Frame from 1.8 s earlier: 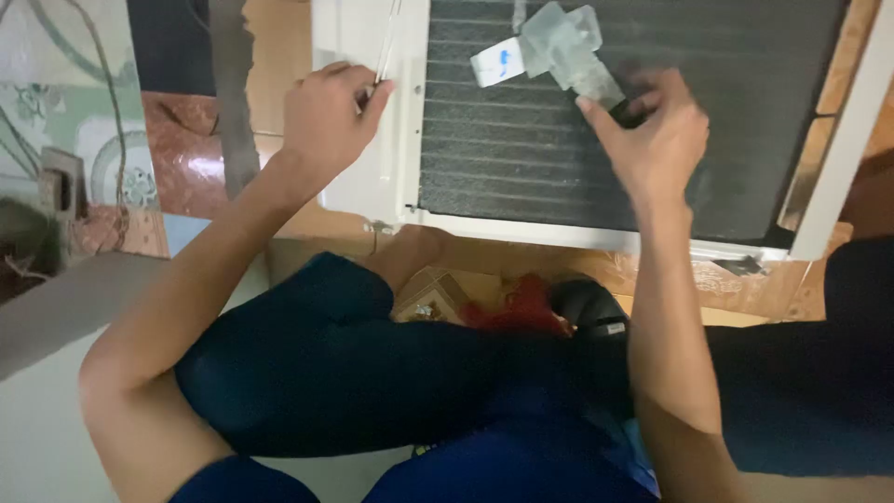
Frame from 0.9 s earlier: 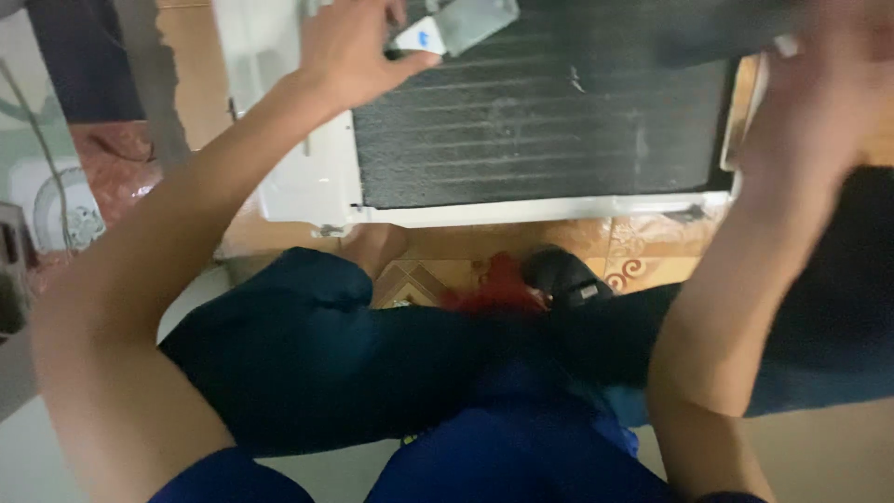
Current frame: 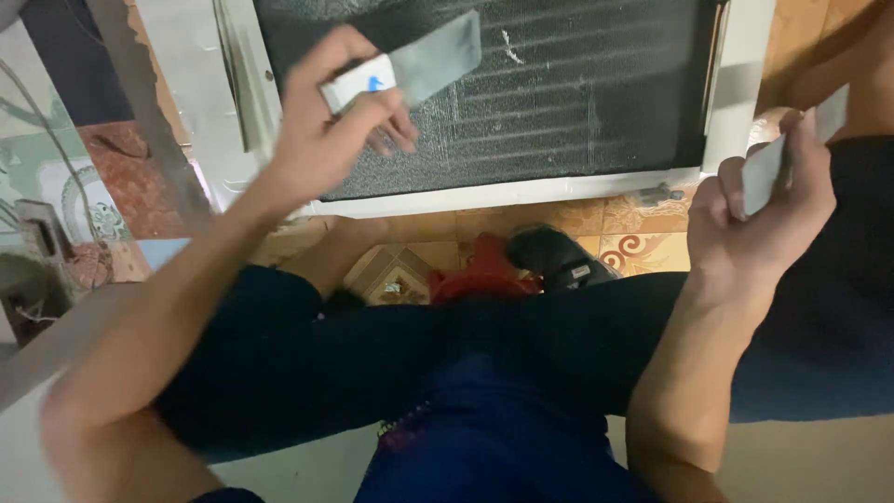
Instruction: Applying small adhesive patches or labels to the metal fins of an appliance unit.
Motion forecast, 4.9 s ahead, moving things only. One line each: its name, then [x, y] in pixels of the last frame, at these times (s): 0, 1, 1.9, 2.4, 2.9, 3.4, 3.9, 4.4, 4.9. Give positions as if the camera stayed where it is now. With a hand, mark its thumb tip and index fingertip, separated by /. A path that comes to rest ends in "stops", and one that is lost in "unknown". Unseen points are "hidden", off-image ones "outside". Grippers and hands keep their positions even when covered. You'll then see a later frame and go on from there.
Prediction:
metal strip with white and blue label: [405, 67] [494, 122] [484, 89] [498, 87] stops
plain gray metal strip: [792, 151] [655, 97] [691, 84] [668, 86] [612, 81] [606, 79] [605, 81] [601, 82] [573, 84]
left hand: [391, 93]/[391, 74] [529, 117]/[545, 84] [512, 82]/[522, 56] [519, 78]/[526, 57] [518, 79]/[523, 62] [516, 81]/[524, 70] stops
right hand: [807, 130]/[795, 131] [652, 93]/[638, 91] [664, 94]/[661, 92] [619, 101]/[627, 104] [570, 98]/[574, 121] [568, 96]/[589, 149] [566, 97]/[579, 147] [563, 94]/[576, 142] [551, 102]/[562, 135]

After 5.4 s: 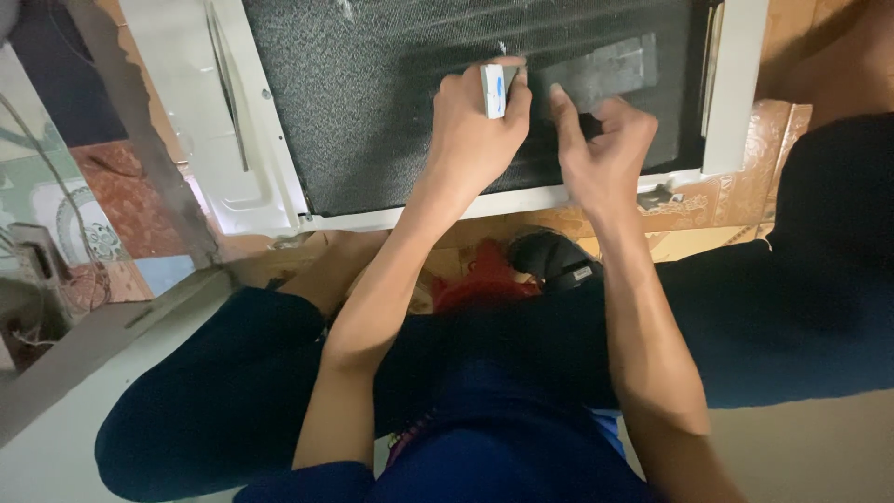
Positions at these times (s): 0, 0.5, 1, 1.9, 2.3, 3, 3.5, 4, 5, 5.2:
plain gray metal strip: [594, 73] [648, 71] [639, 74] [616, 80] [604, 79] [602, 80] [583, 74] [613, 75] [609, 82] [604, 82]
right hand: [560, 94]/[583, 150] [603, 88]/[599, 105] [598, 91]/[595, 110] [577, 95]/[580, 129] [565, 95]/[585, 147] [566, 94]/[579, 140] [553, 94]/[573, 137] [573, 93]/[580, 141] [574, 97]/[587, 151] [571, 99]/[584, 140]

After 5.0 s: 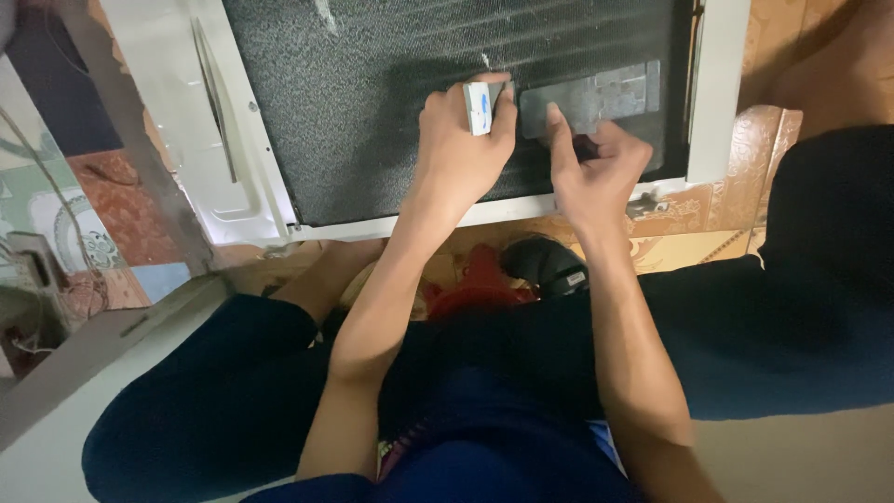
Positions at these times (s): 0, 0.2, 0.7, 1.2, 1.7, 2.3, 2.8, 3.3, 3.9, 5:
metal strip with white and blue label: [486, 106] [486, 107] [488, 105] [485, 107] [485, 109] [479, 112] [485, 108] [490, 107] [490, 109] [458, 124]
plain gray metal strip: [590, 99] [585, 100] [556, 103] [573, 91] [608, 94] [589, 99] [583, 102] [551, 103] [625, 91] [600, 112]
left hand: [502, 101]/[507, 89] [503, 103]/[508, 90] [505, 101]/[508, 93] [502, 103]/[506, 93] [502, 104]/[508, 95] [498, 104]/[509, 90] [501, 102]/[508, 92] [505, 102]/[504, 93] [502, 104]/[510, 95] [481, 114]/[488, 94]
right hand: [556, 114]/[570, 165] [553, 116]/[567, 155] [538, 120]/[536, 120] [542, 112]/[566, 160] [572, 106]/[574, 152] [556, 114]/[561, 157] [552, 117]/[574, 168] [531, 120]/[536, 136] [585, 104]/[578, 134] [556, 125]/[560, 139]

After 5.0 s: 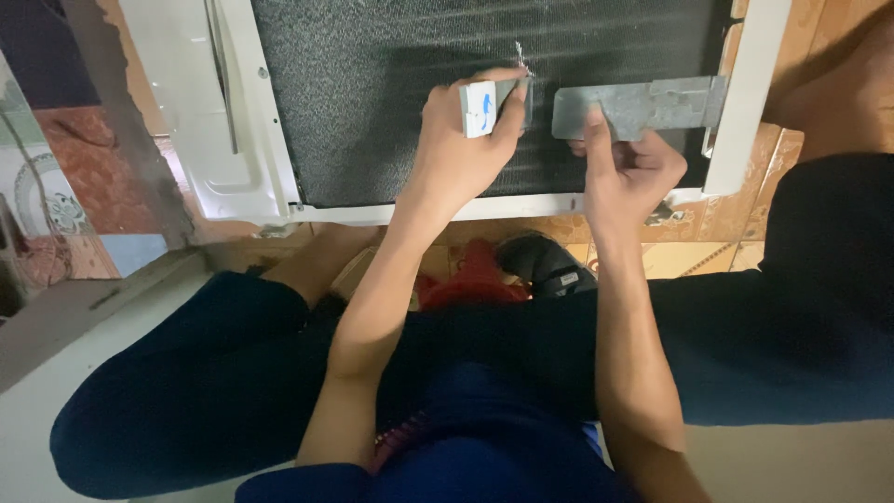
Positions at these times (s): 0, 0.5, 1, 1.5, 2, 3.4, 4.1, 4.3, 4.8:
plain gray metal strip: [638, 108] [626, 107] [618, 106] [615, 105] [595, 107] [621, 101] [610, 108] [608, 108] [598, 107]
right hand: [591, 116]/[592, 132] [580, 117]/[578, 123] [575, 117]/[571, 136] [571, 116]/[571, 150] [559, 117]/[566, 151] [584, 108]/[596, 173] [570, 117]/[566, 149] stops

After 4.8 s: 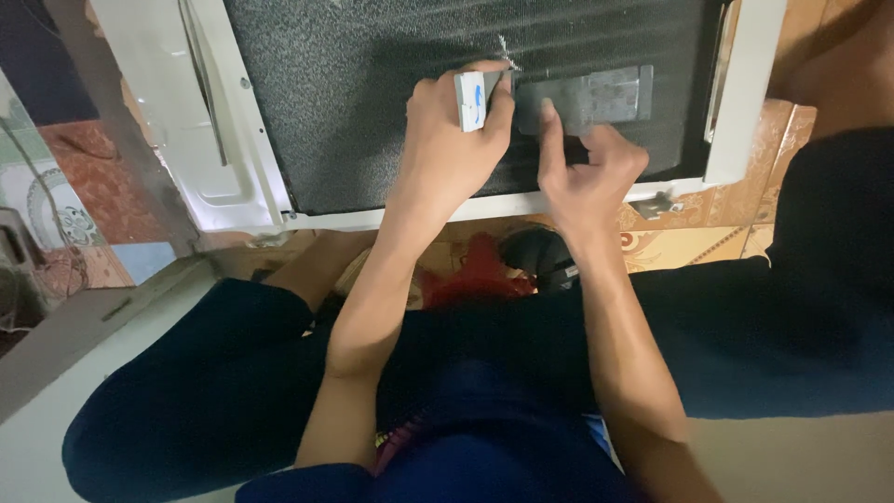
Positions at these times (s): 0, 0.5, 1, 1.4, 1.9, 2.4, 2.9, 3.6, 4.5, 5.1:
metal strip with white and blue label: [481, 99] [480, 99] [481, 99] [485, 106] [429, 78] [451, 92] [444, 86] [427, 84] [408, 85] [363, 115]
plain gray metal strip: [584, 99] [565, 93] [586, 87] [622, 91] [687, 87] [645, 81] [617, 86] [672, 102] [662, 91] [764, 83]
left hand: [501, 92]/[510, 78] [500, 93]/[507, 83] [500, 94]/[504, 85] [501, 101]/[506, 89] [477, 66]/[460, 10] [492, 81]/[491, 45] [485, 71]/[481, 34] [474, 65]/[465, 27] [450, 70]/[450, 41] [398, 122]/[376, 118]
right hand: [550, 109]/[559, 146] [538, 107]/[552, 152] [546, 104]/[561, 153] [580, 101]/[576, 140] [637, 89]/[629, 113] [598, 92]/[598, 103] [572, 95]/[578, 134] [625, 83]/[612, 103] [634, 84]/[622, 111] [740, 89]/[731, 72]

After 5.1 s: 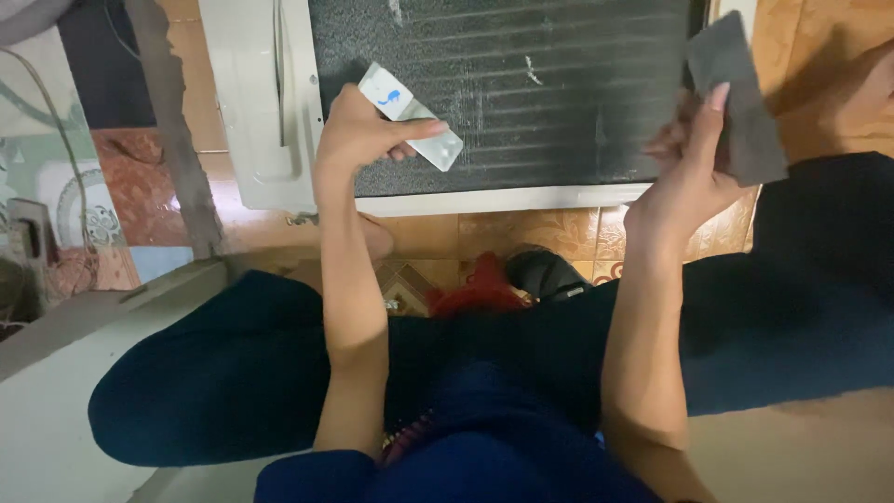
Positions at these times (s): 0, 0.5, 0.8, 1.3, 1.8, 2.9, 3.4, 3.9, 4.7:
metal strip with white and blue label: [411, 117] [410, 99] stops
plain gray metal strip: [738, 98] [807, 122] [816, 144] [726, 225] [814, 72] [779, 77] [806, 27] [798, 42] [755, 51]
left hand: [437, 129]/[416, 126] [530, 98]/[486, 58] [600, 209]/[599, 144] [490, 206]/[476, 198] [509, 207]/[517, 112] [564, 142]/[577, 71] [561, 139]/[573, 70] [558, 138]/[568, 75] [557, 134]/[565, 62]
right hand: [721, 99]/[712, 92] [820, 124]/[807, 119] [826, 133]/[802, 135] [673, 224]/[726, 190] [742, 78]/[792, 31] [719, 111]/[772, 51] [752, 69]/outside [785, 73]/outside [753, 74]/outside

